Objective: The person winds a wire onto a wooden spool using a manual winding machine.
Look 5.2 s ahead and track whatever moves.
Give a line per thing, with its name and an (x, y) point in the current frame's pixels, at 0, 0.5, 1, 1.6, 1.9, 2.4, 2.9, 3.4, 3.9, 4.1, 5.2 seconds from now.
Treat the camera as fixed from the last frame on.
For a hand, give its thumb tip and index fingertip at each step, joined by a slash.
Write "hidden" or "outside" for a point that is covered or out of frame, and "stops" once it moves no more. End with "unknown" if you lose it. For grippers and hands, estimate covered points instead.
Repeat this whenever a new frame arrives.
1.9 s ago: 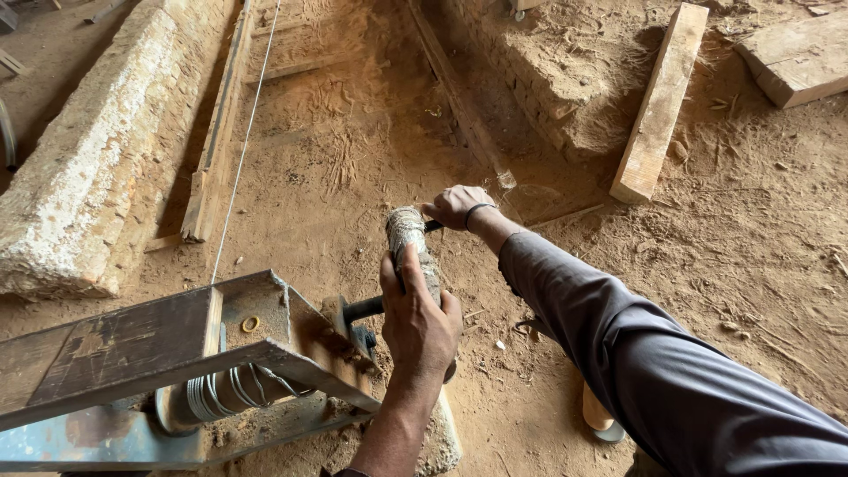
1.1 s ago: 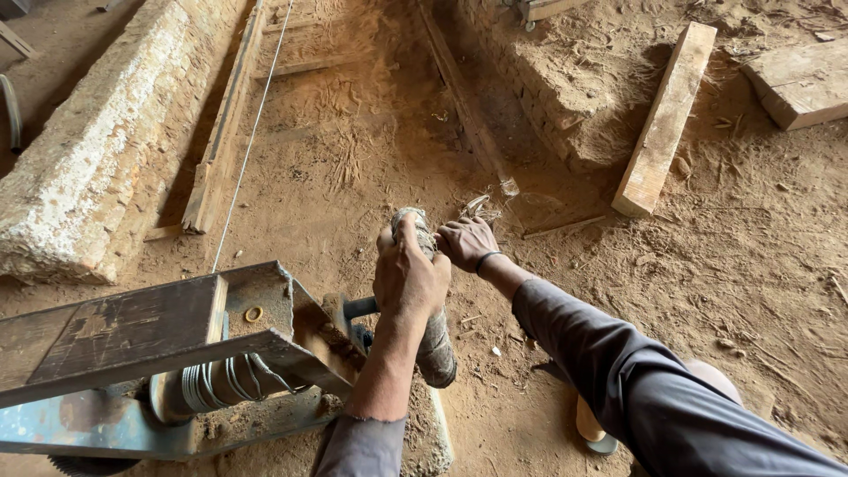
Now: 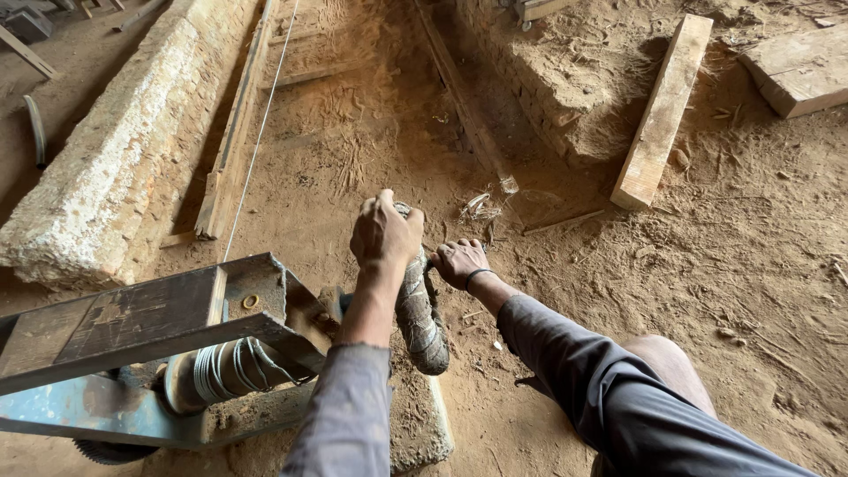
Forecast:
left hand: (411, 215)/(386, 198) (417, 270)/(387, 225) (413, 278)/(384, 224) (419, 281)/(375, 246) (418, 283)/(372, 249) (422, 290)/(375, 260) (427, 298)/(378, 266) (415, 282)/(370, 246) (401, 264)/(368, 223) (399, 261)/(366, 219) (404, 226)/(391, 219)
right hand: (433, 256)/(443, 259) (430, 261)/(439, 266) (438, 279)/(446, 289) (438, 293)/(449, 307) (438, 303)/(449, 320) (444, 314)/(450, 326) (445, 321)/(460, 339) (443, 335)/(461, 347) (446, 364)/(457, 350) (448, 366)/(458, 352) (455, 343)/(468, 338)

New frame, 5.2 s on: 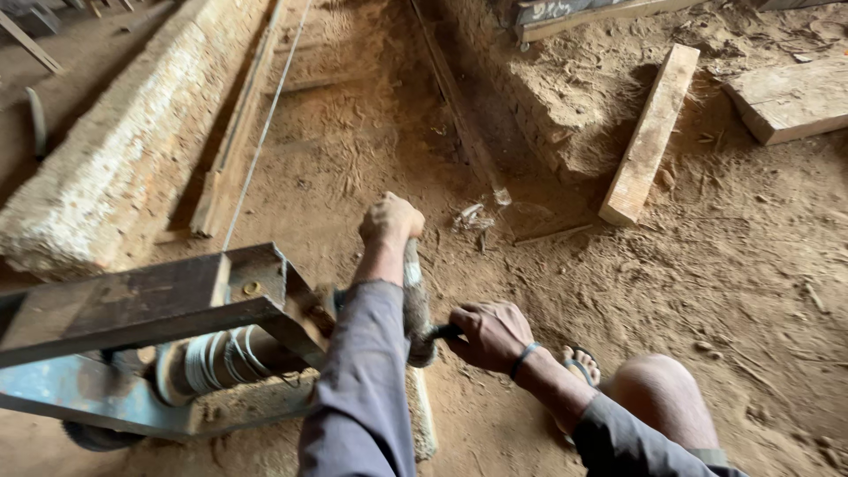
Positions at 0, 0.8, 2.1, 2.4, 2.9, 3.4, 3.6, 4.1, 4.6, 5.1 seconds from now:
cloth-wrapped winch handwheel with crank handle: (413, 285) (410, 286) (405, 280) (404, 281) (412, 281) (410, 281) (409, 279) (414, 282) (412, 308) (405, 295)
left hand: (405, 225)/(392, 218) (410, 212)/(401, 214) (411, 336)/(373, 287) (419, 334)/(372, 288) (423, 341)/(381, 292) (434, 340)/(384, 290) (433, 322)/(387, 280) (434, 284)/(405, 232) (417, 250)/(391, 203) (405, 229)/(388, 204)
right hand: (449, 336)/(462, 333) (438, 299)/(458, 300) (424, 225)/(446, 223) (417, 223)/(441, 219) (419, 222)/(445, 217) (420, 230)/(438, 223) (420, 233)/(438, 225) (433, 247)/(448, 241) (426, 276)/(433, 259) (427, 298)/(429, 280)

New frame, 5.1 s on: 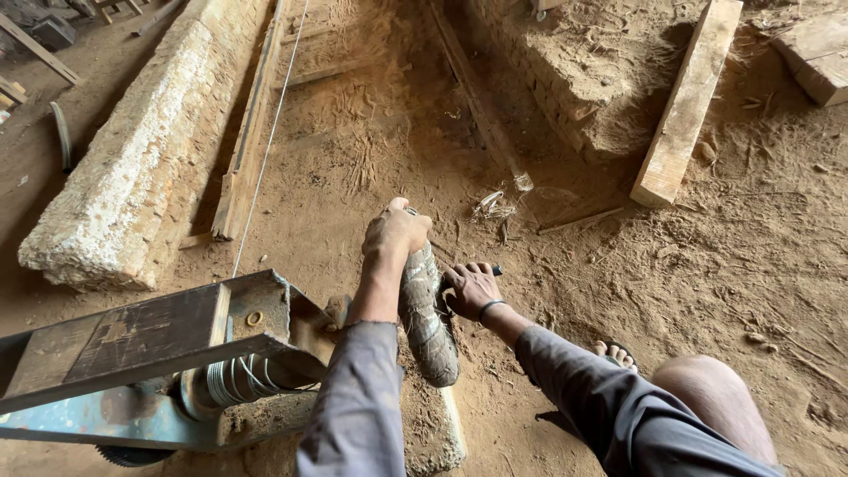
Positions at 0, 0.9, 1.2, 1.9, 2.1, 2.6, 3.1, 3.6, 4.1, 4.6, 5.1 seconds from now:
cloth-wrapped winch handwheel with crank handle: (423, 294) (425, 294) (417, 293) (412, 296) (413, 298) (425, 311) (429, 305) (435, 301) (436, 297) (420, 297) (412, 306)
left hand: (416, 229)/(397, 203) (411, 247)/(387, 213) (412, 260)/(384, 229) (417, 278)/(372, 238) (416, 273)/(374, 228) (413, 258)/(386, 224) (410, 240)/(385, 215) (419, 235)/(399, 226) (417, 222)/(403, 221) (411, 215)/(414, 209) (419, 275)/(393, 242)
right hand: (446, 294)/(447, 274) (453, 319)/(455, 309) (456, 328)/(459, 323) (458, 348)/(467, 350) (457, 357)/(467, 353) (455, 376)/(466, 362) (457, 378)/(466, 359) (459, 366)/(459, 355) (449, 348)/(464, 338) (441, 319)/(458, 315) (433, 298)/(453, 299)

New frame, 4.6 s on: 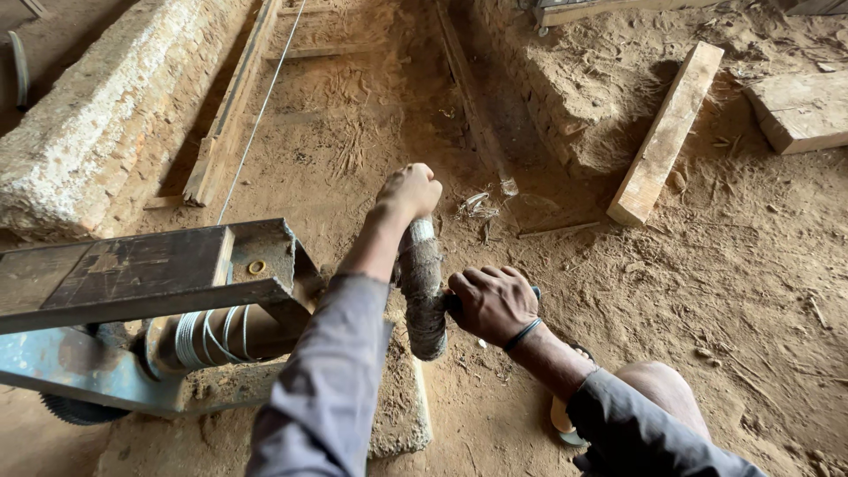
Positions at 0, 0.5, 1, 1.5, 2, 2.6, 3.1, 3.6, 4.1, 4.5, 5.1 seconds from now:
left hand: (422, 190)/(423, 187) (430, 246)/(407, 211) (427, 282)/(399, 241) (431, 294)/(400, 249) (437, 295)/(403, 250) (437, 312)/(406, 266) (449, 294)/(418, 242) (440, 269)/(406, 204) (438, 256)/(408, 196) (434, 235)/(405, 181) (430, 220)/(390, 190)
right hand: (443, 292)/(460, 290) (438, 271)/(456, 275) (422, 250)/(454, 257) (421, 217)/(450, 227) (426, 209)/(443, 207) (425, 206)/(437, 200) (429, 212)/(439, 203) (432, 221)/(440, 217) (449, 230)/(439, 224) (444, 247)/(451, 245) (441, 268)/(451, 264)

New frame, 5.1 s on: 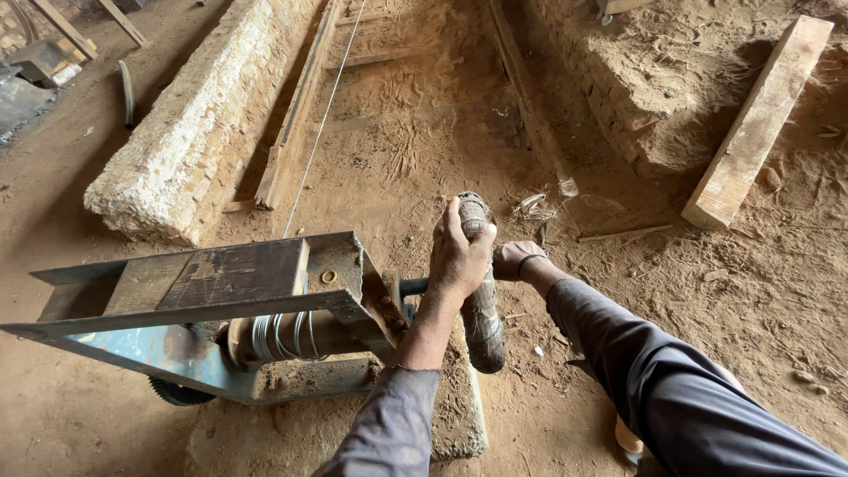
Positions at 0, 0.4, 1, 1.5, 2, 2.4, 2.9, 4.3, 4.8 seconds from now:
left hand: (491, 227)/(450, 197) (480, 235)/(442, 205) (484, 248)/(451, 217) (491, 261)/(460, 227) (505, 272)/(461, 225) (489, 260)/(456, 207) (477, 245)/(456, 208) (491, 210)/(475, 216) (495, 209)/(477, 213)
right hand: (497, 272)/(506, 269) (489, 296)/(502, 293) (491, 314)/(511, 311) (492, 341)/(513, 338) (497, 349)/(519, 351) (511, 354)/(522, 356) (513, 365)/(518, 362) (519, 314)/(531, 323) (522, 290)/(537, 304)

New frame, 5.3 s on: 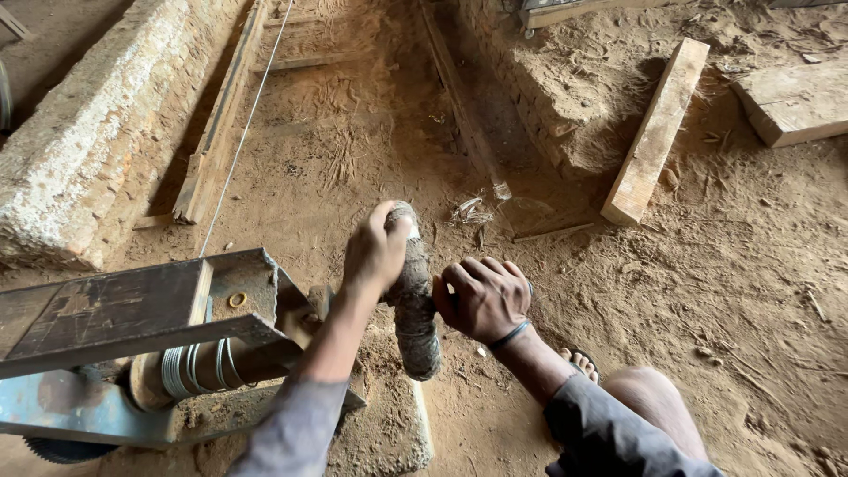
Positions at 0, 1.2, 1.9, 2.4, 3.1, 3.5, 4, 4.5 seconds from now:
cloth-wrapped winch handwheel with crank handle: (413, 291) (399, 282) (399, 281) (403, 281) (406, 274) (410, 287) (410, 309) (406, 303)
left hand: (401, 216)/(386, 204) (419, 327)/(382, 276) (443, 346)/(393, 290) (439, 349)/(397, 294) (446, 299)/(403, 253) (426, 272)/(407, 224) (421, 255)/(404, 214) (419, 234)/(421, 224)
right hand: (441, 274)/(457, 287) (411, 201)/(434, 214) (407, 193)/(428, 199) (410, 188)/(428, 193) (413, 191)/(432, 201) (415, 205)/(432, 211) (415, 228)/(433, 235) (421, 251)/(434, 252)

